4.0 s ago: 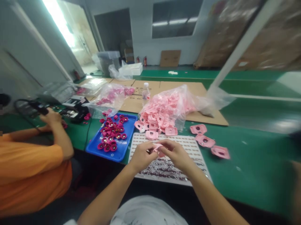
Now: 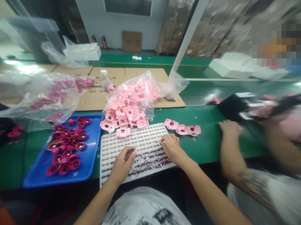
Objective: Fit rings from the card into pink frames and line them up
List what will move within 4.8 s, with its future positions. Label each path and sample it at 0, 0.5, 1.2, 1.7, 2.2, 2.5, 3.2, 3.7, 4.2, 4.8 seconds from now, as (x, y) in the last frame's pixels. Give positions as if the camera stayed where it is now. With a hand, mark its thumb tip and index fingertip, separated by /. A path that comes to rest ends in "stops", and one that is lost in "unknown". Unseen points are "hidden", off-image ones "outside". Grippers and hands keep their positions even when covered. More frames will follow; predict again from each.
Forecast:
pink plastic frame: (142, 123) (142, 123) (142, 123) (144, 122) (142, 138) (134, 143) (47, 193) (55, 188) (99, 161) (122, 157)
magenta round part: hidden hidden hidden hidden hidden hidden hidden (61, 170) (99, 165) (120, 159)
small dark ring: hidden (144, 149) (153, 144) (161, 141) (143, 140) hidden hidden hidden hidden hidden
left hand: (135, 153)/(137, 149) (142, 150)/(145, 149) (143, 144)/(143, 148) (145, 124)/(143, 127) (140, 143)/(140, 147) (125, 152)/(126, 156) (21, 208)/(34, 188) (10, 213)/(31, 187) (74, 168)/(90, 157) (112, 158)/(120, 152)
right hand: (163, 143)/(162, 144) (150, 151)/(147, 151) (158, 145)/(157, 147) (165, 142)/(165, 143) (149, 138)/(147, 138) (132, 142)/(129, 137) (74, 171)/(70, 162) (66, 171)/(58, 165) (105, 167)/(98, 167) (128, 164)/(117, 161)

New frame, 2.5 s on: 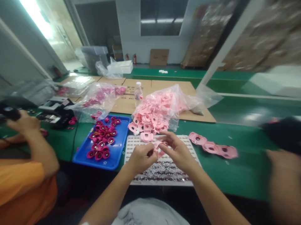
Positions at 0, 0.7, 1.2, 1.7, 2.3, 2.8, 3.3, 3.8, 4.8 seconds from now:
pink plastic frame: (159, 148) (88, 170) (94, 168) (127, 156) (148, 158) (153, 154) (211, 131) (209, 134) (209, 134)
magenta round part: hidden hidden (103, 154) (134, 157) (152, 157) hidden hidden hidden hidden
left hand: (156, 152)/(156, 156) (80, 172)/(86, 162) (75, 173)/(86, 160) (116, 154)/(126, 149) (145, 154)/(151, 151) unknown
right hand: (165, 144)/(162, 139) (110, 158)/(108, 150) (106, 156)/(102, 149) (138, 160)/(134, 158) (158, 163)/(150, 157) (162, 164)/(160, 146) (219, 128)/(219, 131) (194, 160)/(190, 159) outside

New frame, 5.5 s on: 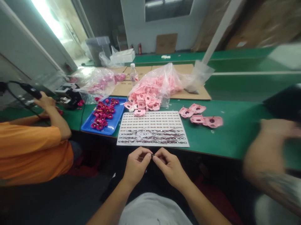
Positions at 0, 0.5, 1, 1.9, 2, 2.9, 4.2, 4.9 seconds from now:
pink plastic frame: (140, 112) (140, 112) (140, 112) (131, 107) (131, 106) (132, 125) (85, 139) (111, 135)
magenta round part: hidden hidden hidden hidden hidden (102, 122) (98, 120) (108, 138)
small dark ring: (152, 155) (146, 159) (148, 164) (144, 138) (142, 133) hidden hidden hidden
left hand: (149, 156)/(153, 155) (146, 156)/(148, 160) (148, 131)/(148, 132) (135, 111)/(135, 108) (135, 107)/(135, 105) (125, 125)/(126, 119) (76, 140)/(84, 133) (109, 138)/(115, 128)
right hand: (159, 156)/(159, 161) (151, 159)/(152, 163) (150, 163)/(151, 166) (148, 139)/(147, 140) (145, 135)/(145, 138) (132, 122)/(133, 122) (103, 122)/(101, 119) (119, 140)/(117, 133)

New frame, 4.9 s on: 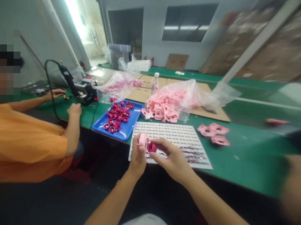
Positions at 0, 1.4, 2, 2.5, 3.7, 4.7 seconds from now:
pink plastic frame: (143, 142) (224, 149) stops
pink plastic frame: (146, 112) (146, 112) (146, 112) (146, 112) (146, 112) (152, 107)
small dark ring: hidden hidden hidden hidden (168, 144) (190, 147)
left hand: (142, 146)/(145, 135) (157, 161)/(163, 164) (155, 167)/(160, 167) (158, 156)/(164, 157) (166, 144)/(168, 146) (162, 110)/(160, 111)
right hand: (156, 151)/(154, 142) (238, 149)/(237, 150) (188, 144)/(186, 145) (188, 147)/(182, 146) (175, 145)/(172, 148) (196, 148)/(193, 152)

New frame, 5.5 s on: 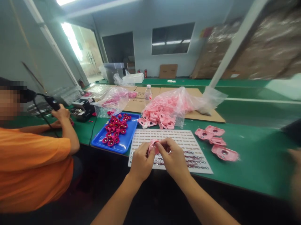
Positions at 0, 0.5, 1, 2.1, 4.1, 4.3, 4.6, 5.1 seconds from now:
pink plastic frame: (153, 148) (141, 152) (123, 152) hidden hidden hidden (197, 124) (197, 124)
left hand: (154, 148)/(159, 145) (136, 154)/(143, 154) (122, 155)/(119, 145) unknown
right hand: (162, 145)/(159, 146) (141, 146)/(139, 147) (119, 147)/(118, 147) (144, 160)/(137, 151) unknown

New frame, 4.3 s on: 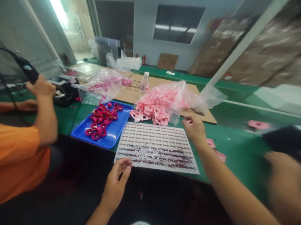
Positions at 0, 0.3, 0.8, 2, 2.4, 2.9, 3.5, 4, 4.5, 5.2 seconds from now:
pink plastic frame: (135, 115) (135, 115) (135, 115) (135, 115) (133, 114) (134, 123) (139, 144) (138, 149) (135, 149) (138, 157)
small dark ring: hidden hidden hidden (154, 150) (165, 150) (157, 139) (143, 146) hidden hidden hidden
left hand: (129, 168)/(131, 160) (125, 170)/(127, 162) (125, 161)/(127, 151) (142, 147)/(143, 153) (138, 113)/(133, 111) (134, 124)/(133, 122) (140, 156)/(144, 150) (136, 152)/(130, 135) (127, 150)/(124, 137) (139, 161)/(143, 154)
right hand: (181, 122)/(181, 120) (143, 148)/(141, 148) (143, 153)/(140, 153) (159, 150)/(157, 153) (171, 150)/(170, 154) (165, 141)/(162, 143) (151, 147)/(147, 147) (145, 156)/(140, 154) (174, 159)/(173, 151) (149, 170)/(143, 158)

